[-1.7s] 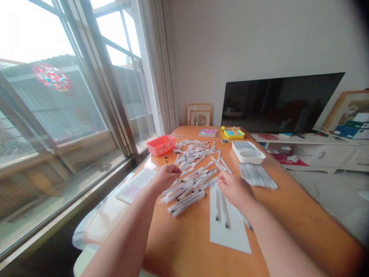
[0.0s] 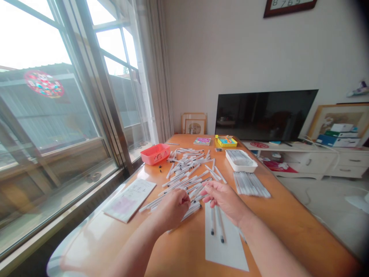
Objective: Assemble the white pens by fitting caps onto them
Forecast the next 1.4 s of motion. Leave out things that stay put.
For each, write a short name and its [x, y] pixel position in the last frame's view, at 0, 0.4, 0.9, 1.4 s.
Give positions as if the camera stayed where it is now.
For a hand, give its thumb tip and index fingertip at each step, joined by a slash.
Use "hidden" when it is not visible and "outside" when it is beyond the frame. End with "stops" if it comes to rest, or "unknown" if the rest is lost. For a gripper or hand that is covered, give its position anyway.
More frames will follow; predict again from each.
thin pen refill: [199, 194] [200, 193] [205, 192] [208, 189]
left hand: [187, 203]/[188, 208] [192, 201]/[191, 206] [185, 195]/[184, 200] [167, 175]/[168, 176]
right hand: [206, 185]/[203, 188] [208, 183]/[207, 188] [214, 180]/[213, 185] [218, 177]/[215, 182]

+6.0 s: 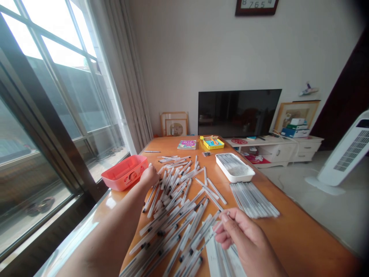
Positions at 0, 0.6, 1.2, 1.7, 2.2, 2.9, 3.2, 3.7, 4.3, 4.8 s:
thin pen refill: [214, 232] [213, 234] [215, 232] [215, 234] [220, 229] [227, 234] [226, 237] [224, 235] stops
left hand: [160, 176]/[157, 175] [170, 189]/[174, 185] [193, 180]/[188, 172] [192, 179]/[188, 176] [185, 186]/[185, 182] [176, 246]/[181, 227] [158, 228]/[160, 216] [149, 242]/[156, 234] [166, 251]/[173, 243] [168, 239]/[173, 220]
right hand: [224, 213]/[219, 225] [227, 213]/[221, 223] [226, 212]/[222, 224] [227, 212]/[222, 223] [234, 212]/[227, 218] [246, 211]/[240, 214] [243, 213]/[238, 216] [244, 212]/[238, 215] [238, 213]/[233, 217] [238, 212]/[234, 217]

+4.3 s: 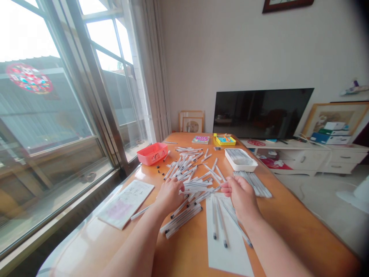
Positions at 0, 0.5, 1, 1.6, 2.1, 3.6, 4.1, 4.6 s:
thin pen refill: [217, 190] [216, 190] [215, 188] [218, 179] [217, 181] hidden hidden hidden
white pen barrel: hidden hidden hidden [203, 197] [204, 195] [195, 192] [198, 179] [200, 179]
left hand: [179, 195]/[184, 193] [182, 184]/[185, 177] [185, 184]/[184, 186] [198, 196]/[193, 205] [199, 198]/[192, 207] [200, 190]/[198, 195] [184, 178]/[183, 178] [148, 168]/[145, 166]
right hand: [228, 177]/[226, 182] [229, 177]/[227, 182] [232, 175]/[229, 180] [240, 171]/[235, 172] [236, 172]/[231, 175] [204, 192]/[203, 198] [203, 193]/[200, 194] [208, 193]/[205, 189]

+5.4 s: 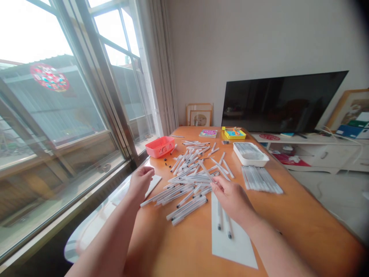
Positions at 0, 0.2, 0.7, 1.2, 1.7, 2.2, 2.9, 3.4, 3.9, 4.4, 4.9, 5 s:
white pen barrel: [206, 172] [206, 172] [205, 171] [201, 173] [199, 182] [201, 184] [221, 170] [224, 170] [222, 171] [223, 172] [221, 170] [220, 170]
small clear pen tip: hidden hidden hidden [180, 165] [182, 168] [189, 172] [198, 178] [206, 184] [210, 184] [211, 184] [209, 182] [208, 182]
left hand: [155, 173]/[153, 172] [159, 196]/[160, 196] [155, 206]/[156, 207] [182, 162]/[181, 161] [182, 166]/[181, 165] [190, 180]/[188, 180] [197, 179]/[197, 175] [205, 184]/[206, 183] [208, 184]/[209, 186] [212, 185]/[211, 190] [210, 182]/[211, 189] [210, 182]/[210, 188]
right hand: [214, 184]/[210, 181] [213, 185]/[210, 182] [213, 185]/[210, 181] [211, 187]/[206, 187] [207, 190]/[204, 191] [210, 189]/[207, 190] [216, 176]/[217, 180] [220, 173]/[220, 174] [215, 176]/[216, 179] [218, 174]/[218, 186] [216, 174]/[216, 183] [216, 173]/[215, 183]

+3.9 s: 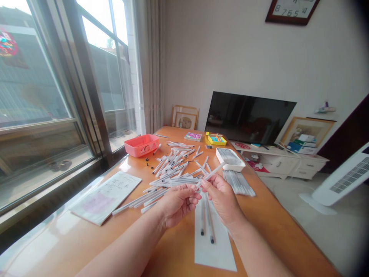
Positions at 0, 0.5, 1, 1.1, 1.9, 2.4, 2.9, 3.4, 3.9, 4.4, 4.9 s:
white pen barrel: [211, 175] [212, 176] [210, 174] [210, 174] [211, 174] [210, 174] [210, 176] [190, 190] [181, 181] [186, 180] [189, 189]
left hand: [196, 188]/[197, 190] [200, 189]/[199, 195] [199, 187]/[199, 193] [199, 186]/[198, 192] [198, 185]/[197, 192] [198, 185]/[197, 193] [195, 182]/[201, 190] [193, 179]/[197, 183] [180, 172]/[181, 172] [188, 176]/[189, 180] [145, 163]/[141, 163]
right hand: [204, 180]/[204, 183] [207, 178]/[205, 190] [206, 178]/[203, 187] [205, 178]/[203, 187] [205, 176]/[203, 186] [204, 177]/[202, 189] [207, 177]/[202, 185] [189, 188]/[183, 194] [186, 194]/[186, 202] [190, 190]/[186, 193] [194, 193]/[194, 199]

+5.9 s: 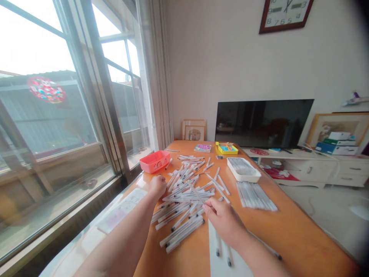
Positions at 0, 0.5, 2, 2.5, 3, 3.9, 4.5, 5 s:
right hand: [205, 207]/[206, 213] [207, 205]/[208, 211] [207, 205]/[204, 206] [207, 206]/[203, 207] [207, 205]/[204, 206] [206, 204]/[206, 212] stops

